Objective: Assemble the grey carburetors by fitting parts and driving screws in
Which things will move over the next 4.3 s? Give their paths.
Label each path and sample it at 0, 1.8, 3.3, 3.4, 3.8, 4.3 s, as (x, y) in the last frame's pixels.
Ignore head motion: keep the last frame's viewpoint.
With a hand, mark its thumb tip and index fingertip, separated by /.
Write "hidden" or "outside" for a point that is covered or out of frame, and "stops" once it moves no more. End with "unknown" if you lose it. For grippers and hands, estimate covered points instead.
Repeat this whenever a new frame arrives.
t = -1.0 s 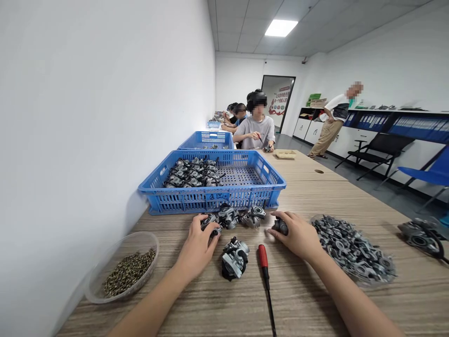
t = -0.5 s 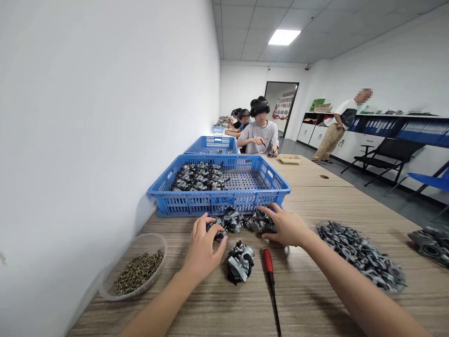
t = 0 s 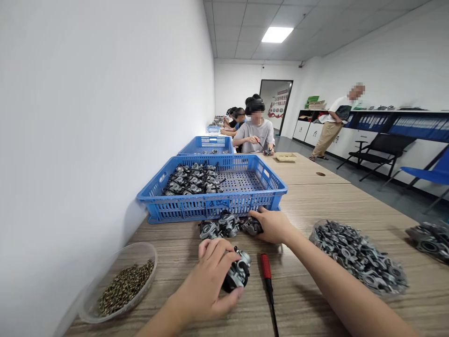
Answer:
grey carburetor: (250, 226) (232, 190) stops
grey carburetor: (236, 270) (246, 269) (240, 268) (240, 267) (239, 265) (239, 269)
left hand: (236, 287)/(241, 263) (245, 289)/(241, 249) (240, 272)/(232, 255) (241, 273)/(233, 256) (238, 269)/(232, 257) (235, 268)/(232, 260)
right hand: (257, 237)/(250, 215) (221, 188)/(233, 186) (230, 253)/(228, 231) (228, 249)/(226, 231) (225, 239)/(224, 232) (231, 225)/(231, 220)

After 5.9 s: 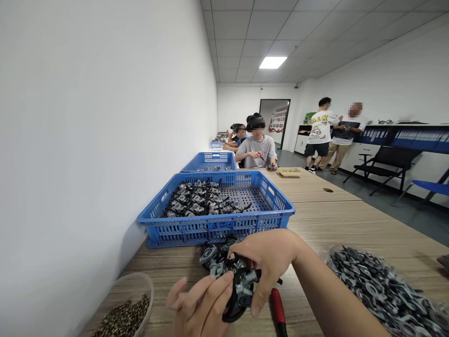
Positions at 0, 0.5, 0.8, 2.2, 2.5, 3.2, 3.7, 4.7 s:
grey carburetor: (240, 286) (237, 221) (243, 180) (237, 195) hidden hidden hidden hidden
grey carburetor: (210, 256) (210, 256) (215, 261) (217, 260) (216, 259) (221, 267) (227, 277) (233, 295)
left hand: (231, 300)/(232, 287) (212, 265)/(205, 242) (215, 274)/(209, 246) (216, 273)/(209, 247) (217, 272)/(211, 248) (227, 283)/(210, 254) (231, 295)/(221, 260) (228, 280)/(229, 261)
right hand: (257, 319)/(236, 274) (242, 238)/(234, 208) (242, 189)/(245, 179) (232, 192)/(235, 187) (242, 178)/(239, 174) (263, 284)/(259, 267) (275, 288)/(274, 269) (270, 279)/(271, 270)

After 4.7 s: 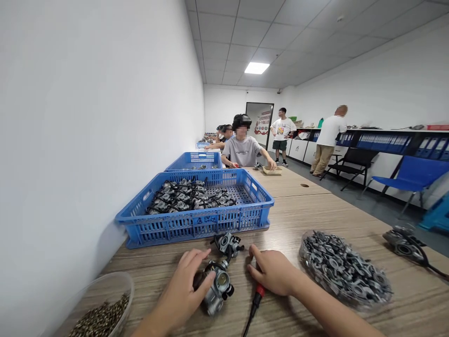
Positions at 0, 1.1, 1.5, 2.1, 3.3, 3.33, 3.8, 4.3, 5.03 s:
red-handled screwdriver: (257, 300) (259, 288) (260, 287) (258, 293) (258, 296) stops
clear bowl of brass screws: (97, 310) (97, 310) (97, 310) (97, 310) (104, 317) (103, 314) (155, 301) (156, 294) (154, 299)
left hand: (211, 270)/(213, 253) (204, 268)/(206, 278) (206, 272)/(204, 279) (202, 270)/(192, 285) (161, 258)/(147, 264) (167, 260)/(154, 265) (163, 267)/(169, 270) (168, 306)/(176, 294) (173, 282)/(172, 291)

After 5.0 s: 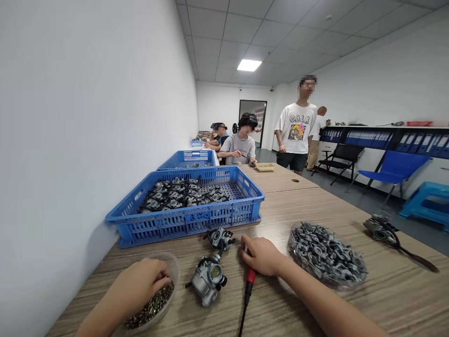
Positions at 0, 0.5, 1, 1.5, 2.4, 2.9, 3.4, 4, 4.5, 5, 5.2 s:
carburetor with long black strap: (382, 230) (382, 230) (382, 230) (374, 219) (109, 264) (118, 260) (125, 256) stops
red-handled screwdriver: (249, 287) (249, 288) (247, 302) stops
clear bowl of brass screws: (147, 294) (153, 288) stops
left hand: (167, 278)/(165, 286) (169, 266)/(171, 271) (172, 269)/(169, 276) (175, 270)/(172, 277) (183, 270)/(192, 243) (171, 273)/(176, 268) (169, 272)/(169, 280) (189, 273)/(196, 269) (196, 276)/(202, 280) (199, 280)/(208, 282) (202, 280)/(208, 279)

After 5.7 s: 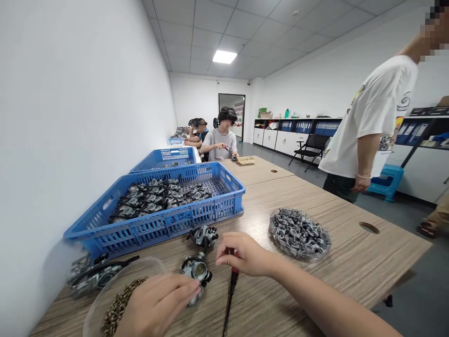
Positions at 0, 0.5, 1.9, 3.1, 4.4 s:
red-handled screwdriver: (233, 281) (233, 283) (231, 283) (234, 287) (237, 290)
small brass screw: hidden (225, 323) (213, 312) stops
left hand: (187, 291)/(198, 286) (220, 323)/(229, 322) (203, 284)/(208, 274) (202, 280)/(201, 264) (182, 275)/(194, 257)
right hand: (214, 264)/(218, 264) (232, 257)/(234, 256) (229, 266)/(222, 260) (236, 271)/(237, 265) (237, 282)/(235, 276)

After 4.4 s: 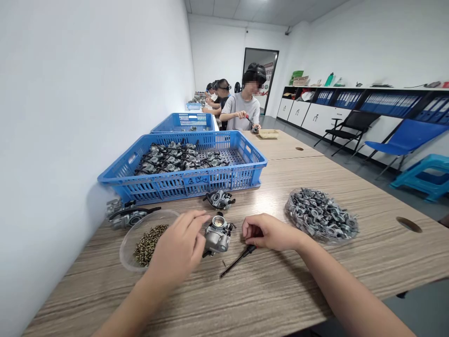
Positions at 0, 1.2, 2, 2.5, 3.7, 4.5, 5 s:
carburetor with long black strap: (126, 214) (129, 215) (108, 189) (268, 204) (281, 184) stops
small brass screw: hidden hidden (288, 183) hidden hidden (236, 224) (239, 237)
left hand: (198, 229)/(210, 217) (134, 220)/(131, 206) (121, 187)/(104, 178) (267, 215)/(268, 196) (250, 202)/(247, 201) (225, 243)/(219, 224) (216, 226)/(214, 216)
right hand: (248, 244)/(246, 239) (252, 220)/(254, 223) (291, 184)/(293, 187) (310, 176)/(311, 181) (289, 182)/(290, 185) (243, 225)/(243, 229) (243, 236)/(243, 238)

